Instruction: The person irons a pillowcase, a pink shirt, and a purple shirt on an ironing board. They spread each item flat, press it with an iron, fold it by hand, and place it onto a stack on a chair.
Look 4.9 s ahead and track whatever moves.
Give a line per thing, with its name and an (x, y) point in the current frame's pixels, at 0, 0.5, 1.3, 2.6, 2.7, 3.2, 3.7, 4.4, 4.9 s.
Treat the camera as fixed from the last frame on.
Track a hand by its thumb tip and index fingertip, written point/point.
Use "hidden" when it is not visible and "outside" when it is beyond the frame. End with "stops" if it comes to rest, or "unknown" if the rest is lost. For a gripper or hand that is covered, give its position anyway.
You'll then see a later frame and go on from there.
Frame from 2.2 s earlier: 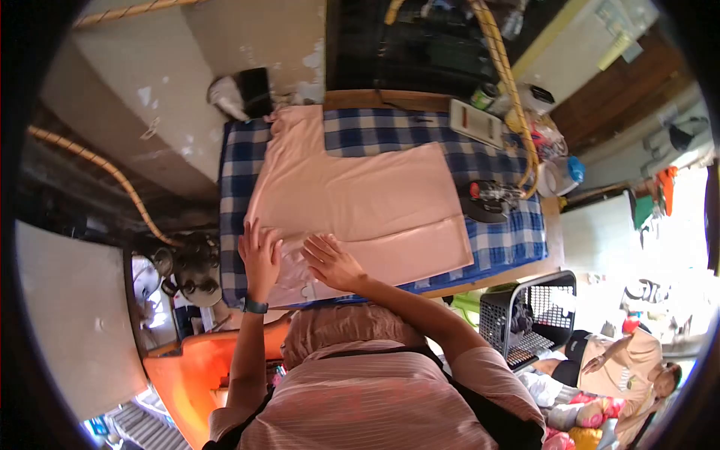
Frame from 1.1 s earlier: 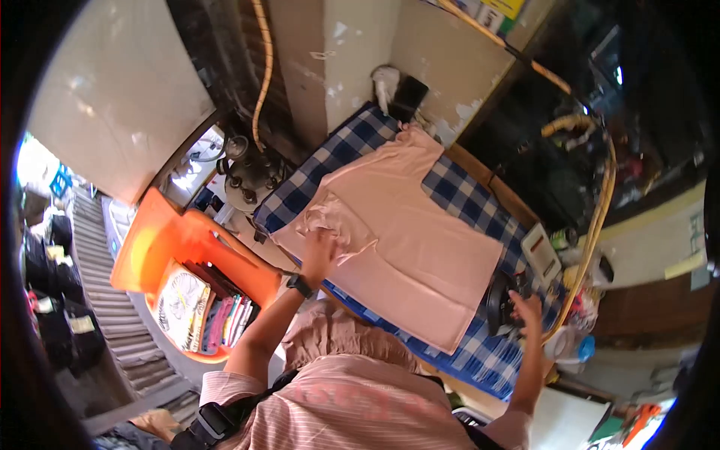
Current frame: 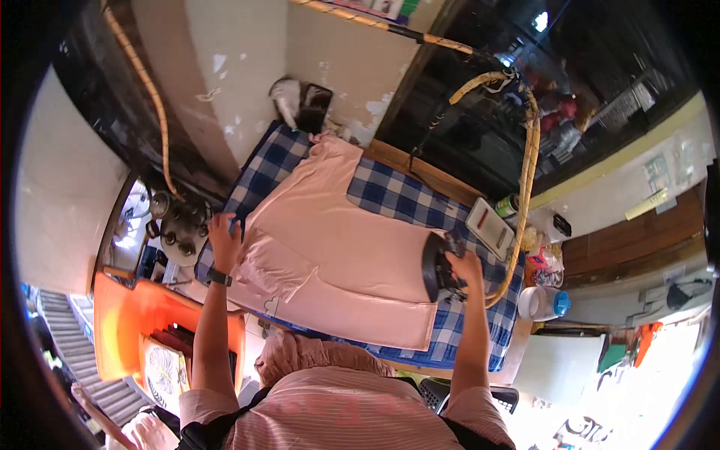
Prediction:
pink t-shirt with lettering: (332, 259) (346, 254) (339, 287) (323, 286) (318, 283) (313, 290) (312, 283) (333, 286) (324, 281)
black steam iron: (443, 268) (477, 275) (477, 275) (363, 272) (346, 264) (276, 252) (363, 244) stops
left hand: (235, 221)/(231, 212) (315, 164)/(302, 162) (249, 249)/(249, 246) (255, 206)/(250, 207) (255, 206)/(250, 207) (252, 298)/(245, 297) (254, 317)/(243, 305) (255, 258)/(255, 261) (253, 275)/(245, 268)
right hand: (447, 251)/(452, 260) (445, 234)/(444, 220) (438, 300)/(435, 293) (358, 264)/(368, 249) (336, 257)/(347, 244) (260, 246)/(277, 234) (313, 305)/(306, 296) (305, 249)/(314, 238) (356, 230)/(372, 221)

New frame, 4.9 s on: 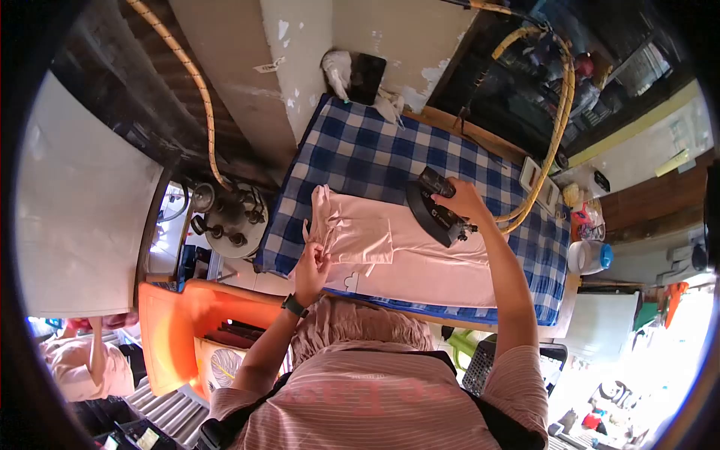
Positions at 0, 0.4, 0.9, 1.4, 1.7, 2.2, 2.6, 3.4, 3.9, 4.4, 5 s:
pink t-shirt with lettering: (399, 250) (402, 257) (399, 255) (403, 251) (400, 246) (402, 247) (364, 246) (421, 261) stops
black steam iron: (436, 207) (404, 223) (450, 247) (541, 255) (530, 255) (530, 255) (530, 255) (530, 255) (528, 254) (520, 264) (415, 278)
left hand: (331, 253)/(321, 247) (336, 226)/(325, 220) (338, 221)/(328, 203) (394, 237)/(386, 214) (431, 259)/(430, 236) (428, 286)/(430, 256) (316, 211)/(334, 210) (384, 282)/(384, 272) outside outside (351, 402)/(365, 392)
right hand: (435, 193)/(446, 184) (407, 220)/(415, 197) (460, 238)/(465, 237) (540, 245)/(556, 240) (500, 264)/(506, 267) (500, 245)/(497, 232) (387, 240)/(391, 218) (508, 256)/(520, 242) (541, 254)/(538, 236) (527, 266)/(526, 256) (424, 275)/(418, 245)

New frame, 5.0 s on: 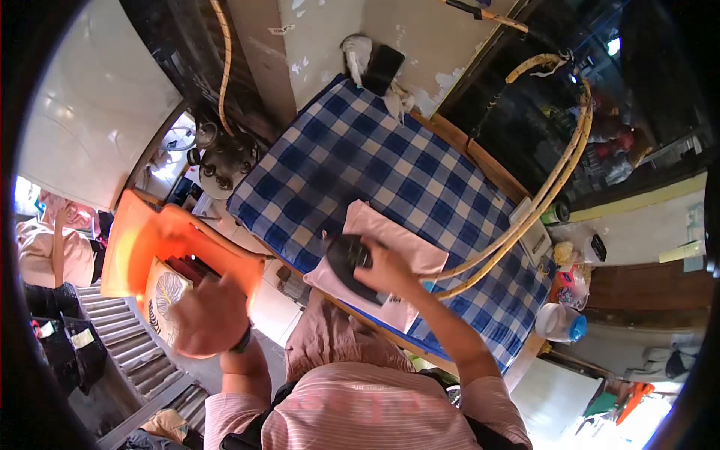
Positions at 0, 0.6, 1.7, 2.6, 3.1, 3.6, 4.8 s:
pink t-shirt with lettering: (382, 256) (382, 256) (380, 250) (388, 267) (381, 254) (384, 250) (157, 291)
black steam iron: (356, 268) (489, 281) (491, 305) (367, 250) (408, 264) (486, 293) (486, 293)
left hand: (201, 324)/(211, 318) (313, 267)/(298, 246) (330, 218)/(331, 213) (338, 288)/(332, 289) (340, 307)/(336, 304) (351, 306)/(345, 310) (140, 339)/(130, 326)
right hand: (359, 265)/(366, 235) (491, 271)/(506, 268) (499, 296)/(515, 281) (358, 249)/(365, 225) (399, 267)/(413, 262) (570, 410)/(583, 402) (136, 287)/(140, 283)

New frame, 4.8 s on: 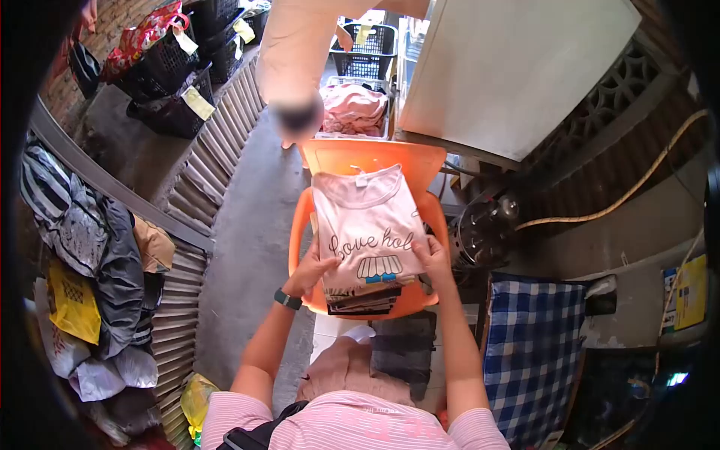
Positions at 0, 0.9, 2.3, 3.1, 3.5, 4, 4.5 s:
pink t-shirt with lettering: (368, 234) (363, 244) hidden hidden hidden (375, 259) (375, 259)
purple t-shirt: hidden hidden outside outside outside outside (533, 413)
left hand: (339, 258)/(333, 228) (381, 271)/(381, 252) outside (382, 417)/(385, 412) outside outside (540, 373)/(542, 363)
right hand: (414, 239)/(413, 238) (431, 376)/(434, 377) outside outside outside unknown

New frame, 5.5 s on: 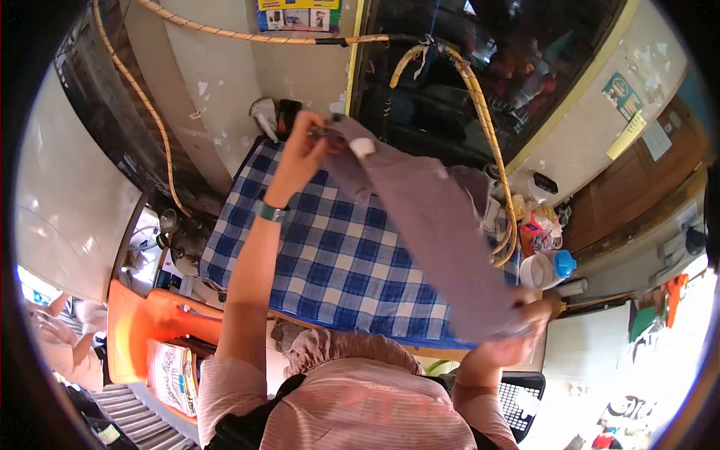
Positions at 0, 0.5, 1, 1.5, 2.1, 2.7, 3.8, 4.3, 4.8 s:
purple t-shirt: (433, 225) (344, 237) (332, 239) (348, 250) (351, 222) (354, 206) (333, 243) (342, 237) (334, 236)
left hand: (334, 145)/(333, 128) (258, 260)/(269, 268) (262, 291)/(255, 291) (249, 292)/(243, 292) (175, 194)/(187, 191) (207, 66)/(221, 79) (239, 274)/(234, 279) (309, 316)/(325, 290) (272, 256)/(262, 241)
right hand: (503, 326)/(499, 311) (448, 246)/(453, 233) (403, 251)/(413, 246) (445, 302)/(452, 305) (539, 252)/(535, 238) (565, 159)/(548, 154) (430, 312)/(441, 309) (440, 304)/(443, 317) (408, 301)/(407, 282)

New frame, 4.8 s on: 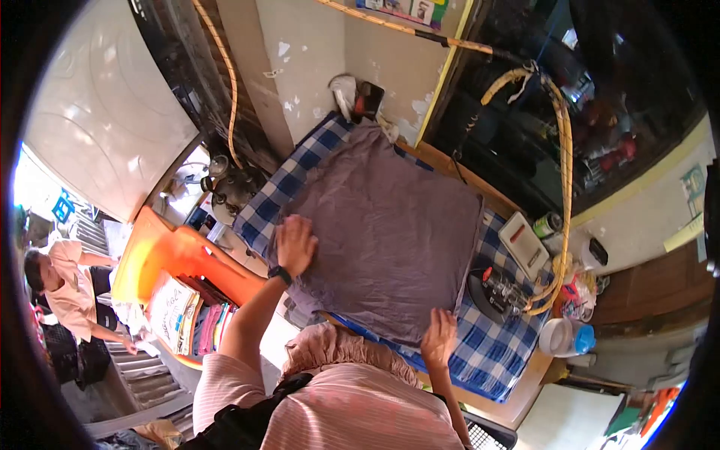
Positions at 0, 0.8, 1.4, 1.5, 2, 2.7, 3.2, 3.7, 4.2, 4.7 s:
black steam iron: (495, 292) (495, 292) (495, 292) (495, 292) (495, 292) (495, 292) (502, 286) (419, 331) (427, 342) (326, 285)
purple t-shirt: (380, 236) (390, 220) (393, 219) (392, 219) (389, 227) (401, 237) (381, 244) (369, 248) (361, 248) (344, 223)
left hand: (312, 236)/(307, 218) (337, 143)/(331, 137) (347, 132)/(343, 128) (347, 131)/(341, 125) (410, 282)/(420, 264) (449, 314)/(460, 292) (374, 337)/(388, 314) (327, 308)/(340, 292) (301, 268)/(291, 252) (261, 232)/(256, 234)
right hand: (429, 326)/(435, 307) (481, 208)/(483, 208) (497, 194)/(501, 199) (493, 188)/(498, 191) (453, 310)/(466, 318) (488, 320)/(501, 303) (500, 281)/(506, 285) (421, 332)/(429, 313) (431, 351)/(433, 325) (321, 287)/(332, 277)

